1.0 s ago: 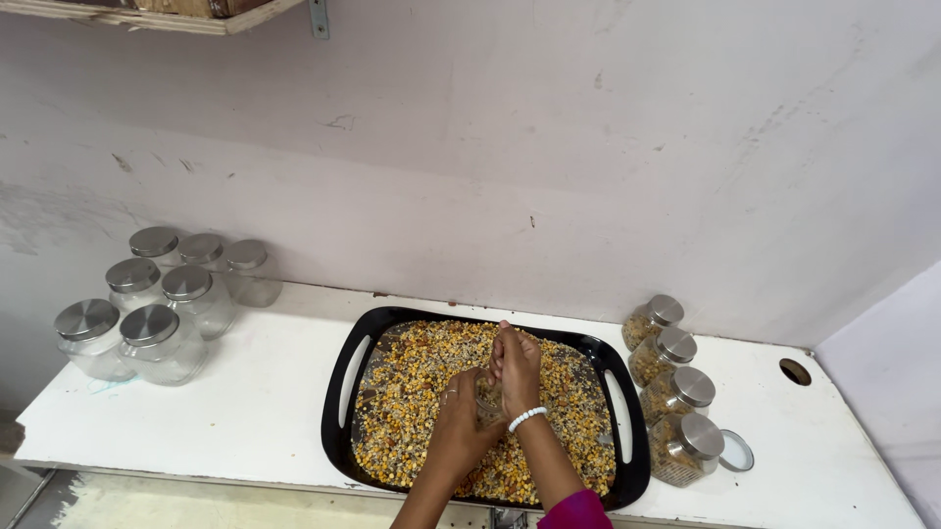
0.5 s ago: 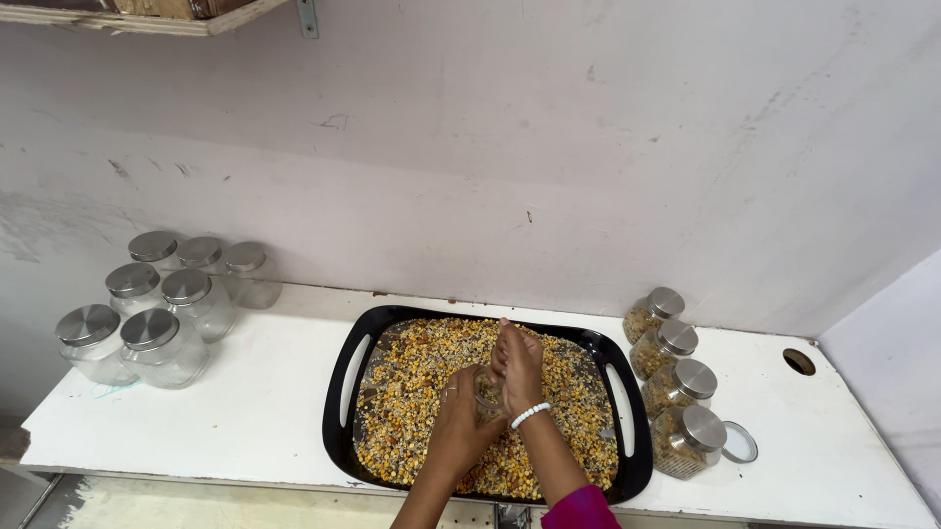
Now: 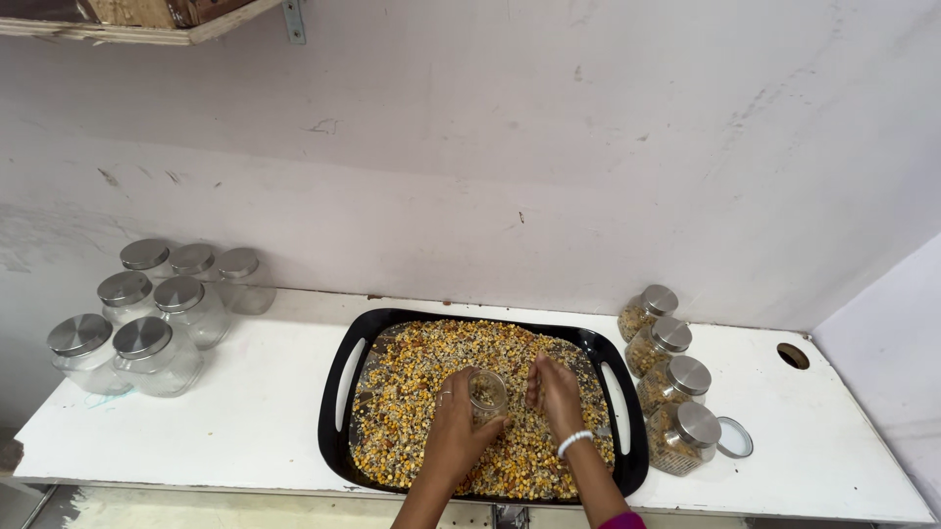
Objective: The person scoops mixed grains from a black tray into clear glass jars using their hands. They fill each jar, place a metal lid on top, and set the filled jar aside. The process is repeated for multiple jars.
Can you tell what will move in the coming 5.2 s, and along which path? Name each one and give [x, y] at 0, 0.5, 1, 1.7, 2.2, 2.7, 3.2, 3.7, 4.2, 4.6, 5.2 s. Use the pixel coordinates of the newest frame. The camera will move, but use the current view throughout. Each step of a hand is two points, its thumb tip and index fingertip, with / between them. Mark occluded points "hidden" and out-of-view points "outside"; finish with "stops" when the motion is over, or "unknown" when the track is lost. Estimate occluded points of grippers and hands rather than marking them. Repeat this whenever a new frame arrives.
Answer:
small open glass jar: [484, 397] [483, 397] [483, 396] [517, 397] stops
left hand: [506, 422]/[471, 369] [504, 421]/[469, 368] [505, 420]/[468, 367] [547, 427]/[496, 363] [546, 425]/[506, 370] [539, 428]/[508, 373] stops
right hand: [540, 355]/[530, 379] [495, 463]/[524, 395] [510, 413]/[514, 407] [569, 378]/[558, 383] [584, 341]/[575, 363] [551, 312]/[543, 345] [546, 315]/[539, 350] [544, 315]/[539, 350] [536, 317]/[536, 354] [539, 320]/[532, 351] [533, 322]/[525, 354]

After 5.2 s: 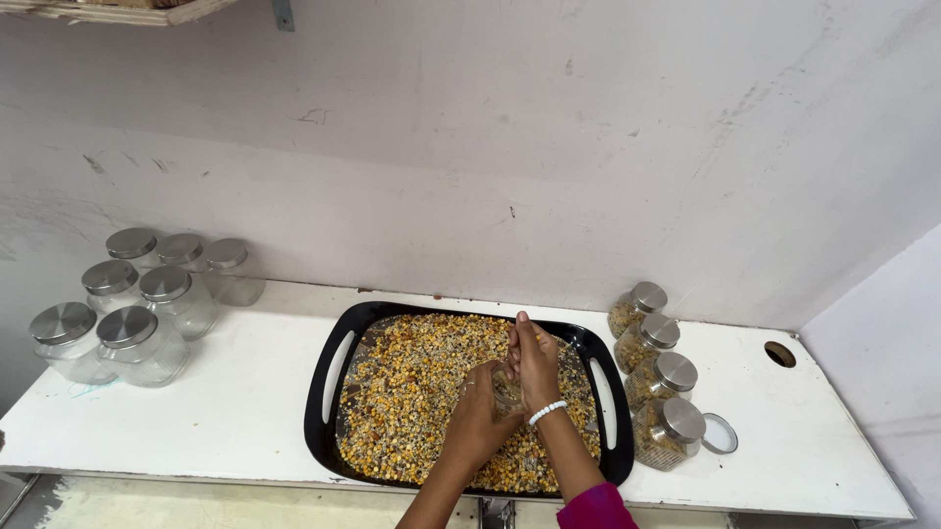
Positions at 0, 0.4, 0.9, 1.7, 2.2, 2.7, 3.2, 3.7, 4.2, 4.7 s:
small open glass jar: [504, 391] [505, 392] [507, 391] [479, 388] [463, 386] [474, 390] [490, 392] [510, 402] stops
left hand: [524, 417]/[495, 362] [523, 419]/[494, 362] [525, 422]/[496, 365] [505, 405]/[466, 361] [487, 400]/[444, 358] [501, 407]/[462, 362] [518, 411]/[480, 363] [524, 427]/[509, 374] stops
right hand: [522, 315]/[514, 347] [523, 319]/[516, 348] [544, 316]/[536, 342] [505, 412]/[532, 378] [493, 400]/[499, 396] [536, 358]/[524, 377] [550, 350]/[537, 366] [571, 312]/[555, 343] [548, 316]/[535, 352] [537, 320]/[531, 355]

